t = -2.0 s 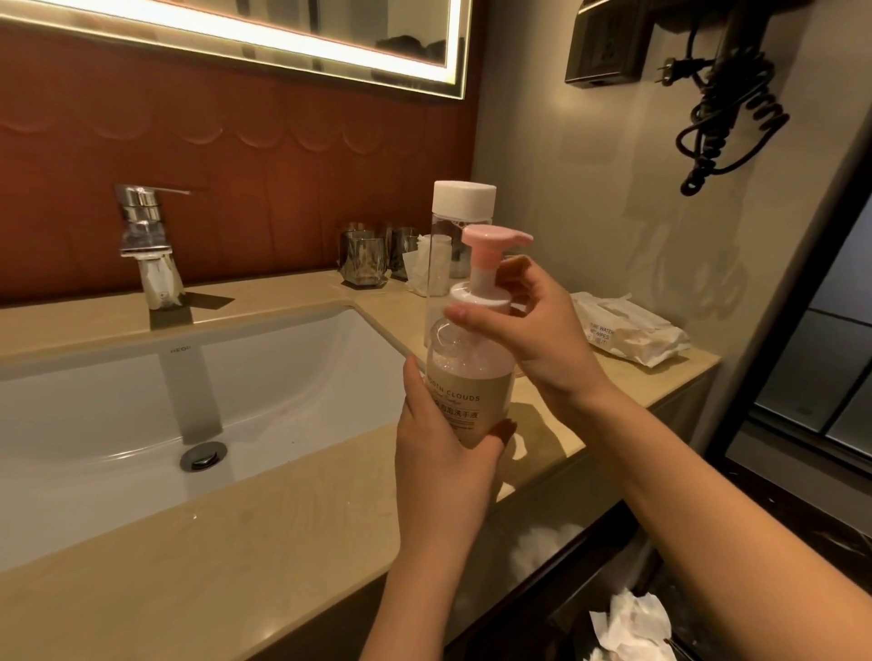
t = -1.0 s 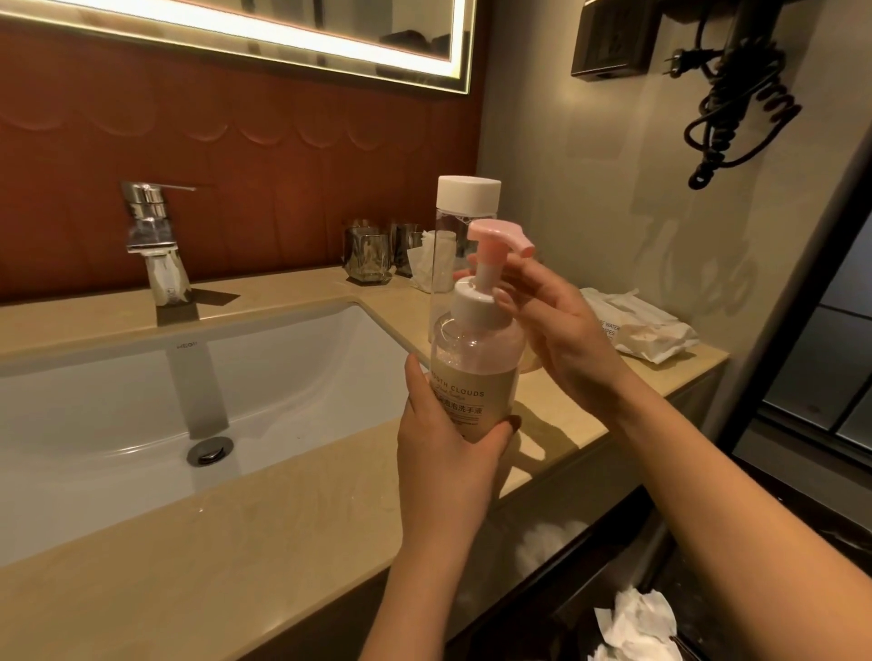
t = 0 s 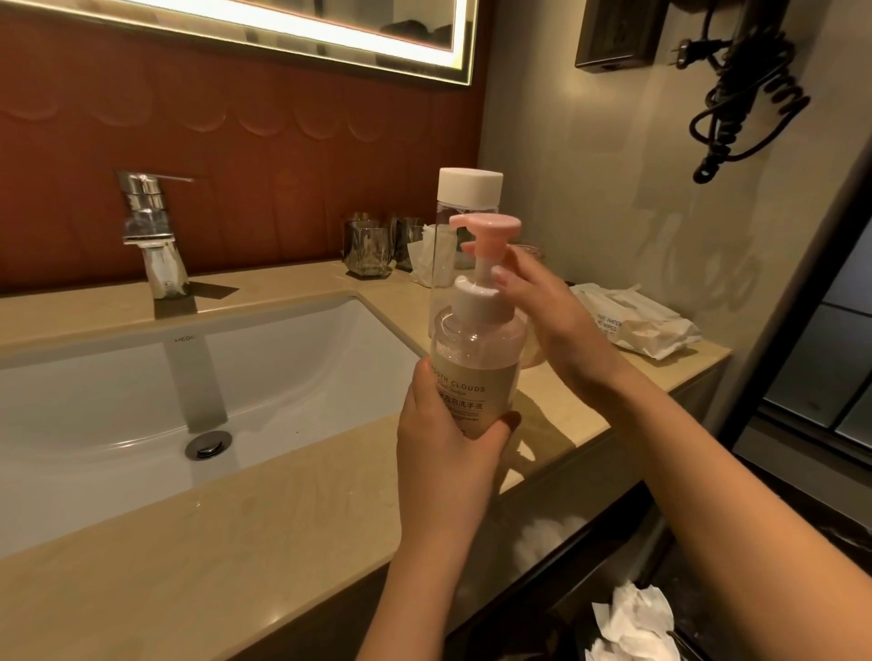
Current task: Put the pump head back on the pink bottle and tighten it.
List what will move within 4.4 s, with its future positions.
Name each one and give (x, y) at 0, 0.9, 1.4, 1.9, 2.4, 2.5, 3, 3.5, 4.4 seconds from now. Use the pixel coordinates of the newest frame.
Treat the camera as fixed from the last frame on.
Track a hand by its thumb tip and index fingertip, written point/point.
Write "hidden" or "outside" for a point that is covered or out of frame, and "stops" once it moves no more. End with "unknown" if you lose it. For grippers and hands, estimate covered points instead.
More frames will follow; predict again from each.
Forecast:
pink pump bottle with cream label: (477, 360) (476, 362) (476, 363) (477, 364) (478, 358) (479, 355) (490, 324) (503, 263) (503, 263)
translucent pink bottle: (530, 259) (530, 259) (530, 259) (530, 259) (530, 259) (530, 259) (530, 259) (530, 259) (547, 295)
left hand: (525, 412)/(460, 346) (519, 413)/(455, 347) (519, 412)/(461, 349) (521, 417)/(455, 348) (522, 430)/(445, 341) (522, 414)/(429, 333) (491, 389)/(445, 345) (453, 377)/(490, 410) (471, 385)/(486, 390)
right hand: (465, 273)/(460, 253) (463, 292)/(469, 261) (472, 309)/(457, 266) (461, 313)/(476, 254) (451, 390)/(492, 294) (450, 377)/(494, 293) (451, 334)/(516, 281) (518, 282)/(545, 259) (506, 315)/(539, 255)

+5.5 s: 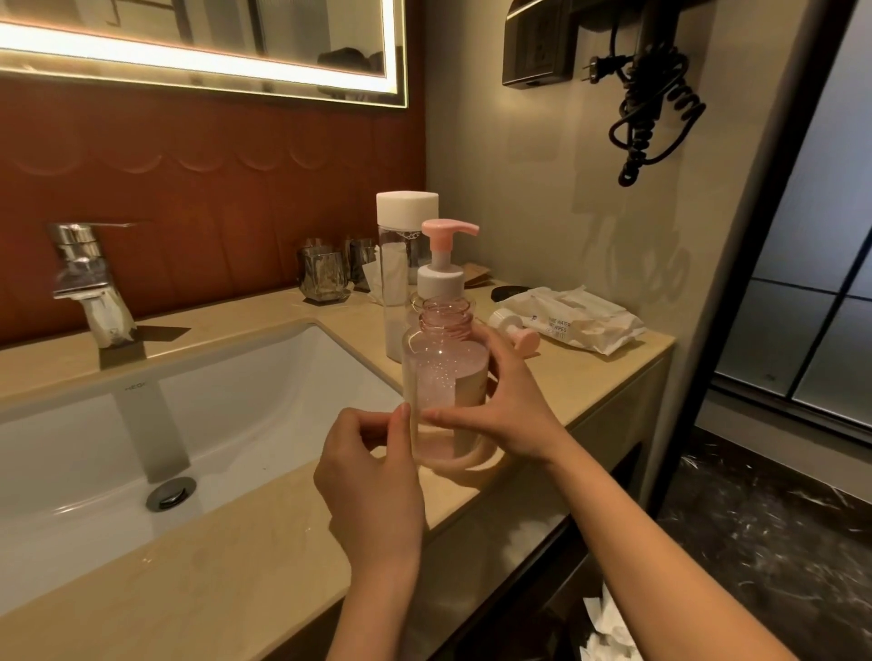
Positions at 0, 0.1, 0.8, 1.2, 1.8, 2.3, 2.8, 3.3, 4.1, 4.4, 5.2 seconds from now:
translucent pink bottle: (447, 386) (442, 385) (441, 385) (439, 383) (448, 378) (445, 380) (440, 380) (440, 381) (428, 386) (429, 385) (419, 396)
pink pump head with white collar and tube: (512, 330) (512, 330) (510, 327) (532, 325) (588, 324) (588, 262) (584, 229) (535, 222) (441, 272) (438, 290) (424, 305)
left hand: (400, 402)/(398, 416) (396, 401)/(391, 418) (432, 394)/(389, 374) (459, 407)/(394, 377) (457, 408)/(401, 379) (459, 408)/(403, 379) (458, 406)/(402, 380) (462, 409)/(404, 381) (458, 403)/(403, 377) (458, 403)/(405, 380) (502, 434)/(379, 351)
right hand: (419, 417)/(452, 319) (417, 417)/(445, 320) (510, 336)/(527, 311) (547, 333)/(550, 324) (623, 346)/(613, 337) (651, 256)/(636, 246) (654, 190)/(636, 177) (582, 148)/(577, 132) (428, 222)/(440, 189) (425, 262)/(436, 220) (413, 297)/(407, 279)

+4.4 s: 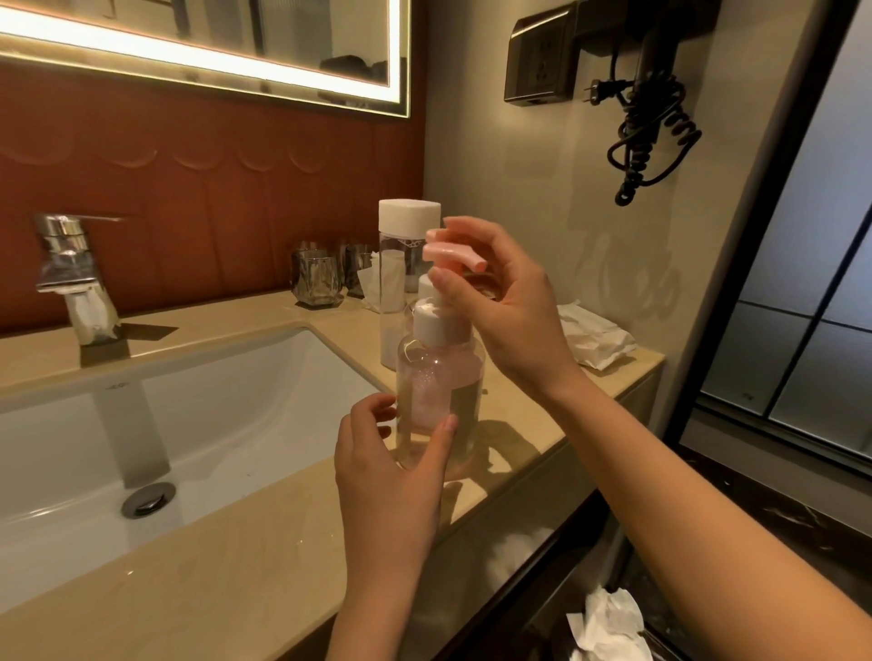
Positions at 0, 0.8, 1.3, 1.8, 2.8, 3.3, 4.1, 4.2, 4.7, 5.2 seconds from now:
pink pump head with white collar and tube: (444, 300) (431, 312) (432, 309) (430, 307) (433, 310) (434, 308) (435, 306) (435, 305) (434, 306) (428, 305)
left hand: (458, 414)/(405, 389) (501, 446)/(379, 358) (497, 446)/(395, 365) (499, 444)/(402, 372) (501, 448)/(405, 378) (500, 446)/(405, 377) (500, 443)/(403, 377) (500, 441)/(403, 375) (496, 442)/(407, 381) (494, 438)/(404, 382)
right hand: (431, 271)/(443, 229) (419, 306)/(411, 287) (429, 324)/(414, 285) (402, 314)/(403, 290) (417, 329)/(415, 298) (422, 325)/(398, 307) (382, 336)/(415, 298) (371, 329)/(414, 275) (405, 330)/(393, 310) (365, 328)/(367, 298)

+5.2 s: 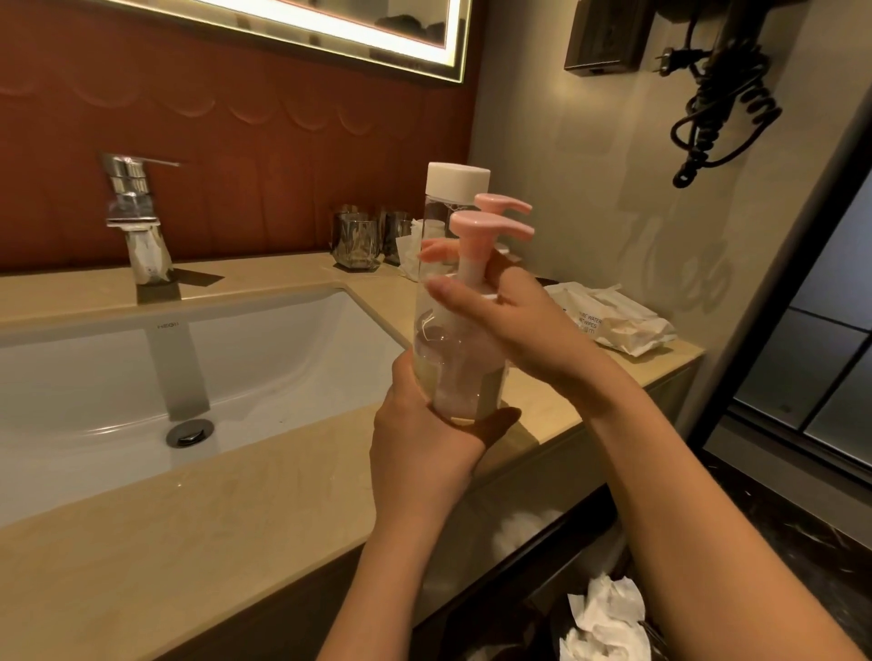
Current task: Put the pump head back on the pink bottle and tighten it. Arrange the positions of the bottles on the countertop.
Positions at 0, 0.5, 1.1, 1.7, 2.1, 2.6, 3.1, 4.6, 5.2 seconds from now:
pink pump bottle with cream label: (499, 204) (499, 204) (499, 204) (499, 204) (499, 204) (499, 204) (496, 294) (550, 306) hidden
translucent pink bottle: (459, 364) (463, 364) (461, 365) (461, 364) (458, 368) (460, 363) (461, 372) (480, 353) hidden
pink pump head with white collar and tube: (473, 266) (478, 264) (473, 266) (475, 263) (477, 265) (492, 269) (492, 269) (492, 269) hidden
left hand: (524, 404)/(439, 342) (530, 411)/(438, 342) (523, 408)/(441, 341) (523, 411)/(440, 342) (521, 415)/(442, 361) (536, 407)/(404, 305) (508, 373)/(399, 311) (336, 402)/(349, 363) outside
right hand: (412, 279)/(414, 253) (413, 284)/(442, 249) (417, 296)/(426, 282) (419, 288)/(425, 281) (420, 284)/(427, 278) (526, 257)/(533, 251) (447, 320)/(513, 259) (434, 336)/(529, 257) outside

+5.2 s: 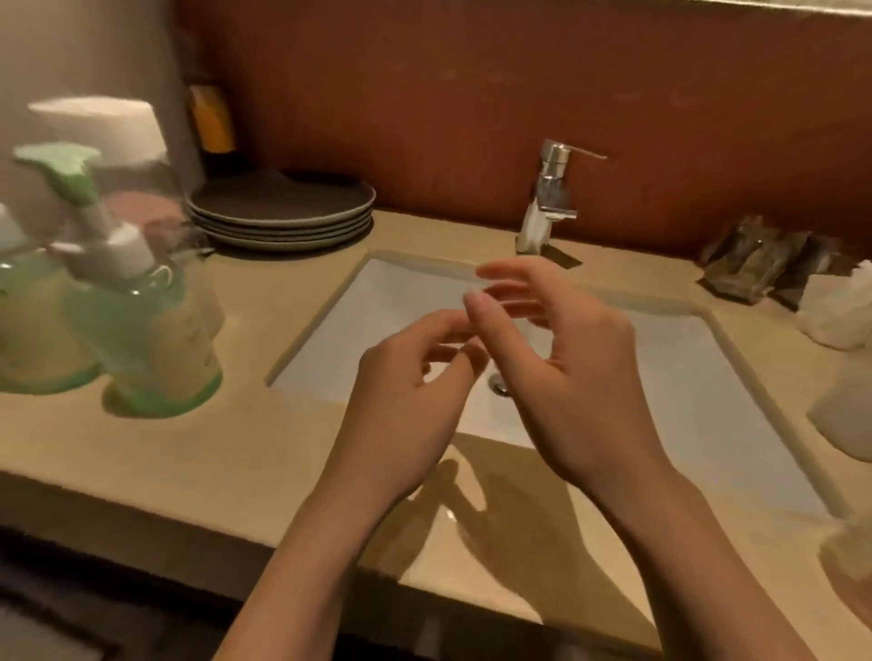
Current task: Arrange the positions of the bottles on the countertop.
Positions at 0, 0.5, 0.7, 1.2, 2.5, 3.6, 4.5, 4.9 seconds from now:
green pump bottle: (30, 311) (30, 311) (30, 311) (14, 299) (376, 200) (412, 201) stops
green pump bottle: (143, 327) (143, 327) (143, 327) (143, 308) (460, 207) stops
tall clear bottle with white cap: (143, 211) (143, 211) (143, 211) (143, 211) (143, 211) (143, 211) (181, 254) (276, 231)
left hand: (487, 331)/(515, 306) (311, 295)/(330, 279) (225, 299)/(240, 265) outside (397, 149)/(381, 124) (401, 155)/(383, 161) (175, 290)/(142, 258) (267, 232)/(236, 209)
right hand: (472, 288)/(467, 260) (285, 151)/(275, 173) (156, 135)/(151, 138) (31, 219)/(38, 154) (428, 137)/(451, 122) (423, 150)/(461, 131) (116, 194)/(126, 91) (228, 173)/(247, 95)

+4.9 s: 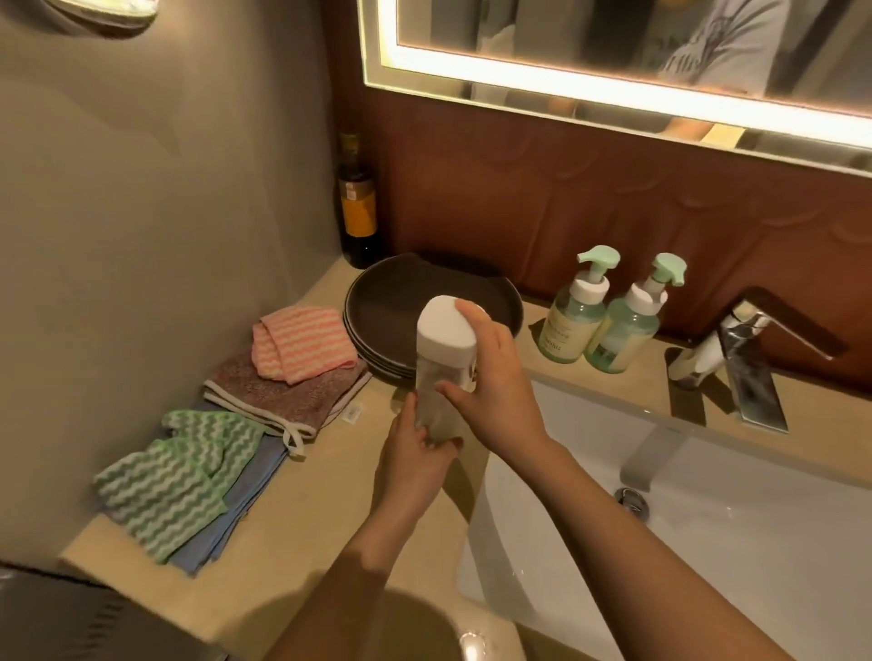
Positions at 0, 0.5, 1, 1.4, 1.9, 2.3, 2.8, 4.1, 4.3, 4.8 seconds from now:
tall clear bottle with white cap: (443, 371) (431, 392) (431, 392) (431, 392) (431, 392) (431, 392) (431, 392) (431, 392) hidden hidden
left hand: (465, 438)/(422, 379) (508, 493)/(499, 451) outside outside outside outside outside outside outside outside
right hand: (434, 382)/(458, 301) (499, 406)/(556, 325) outside outside outside outside outside outside outside outside

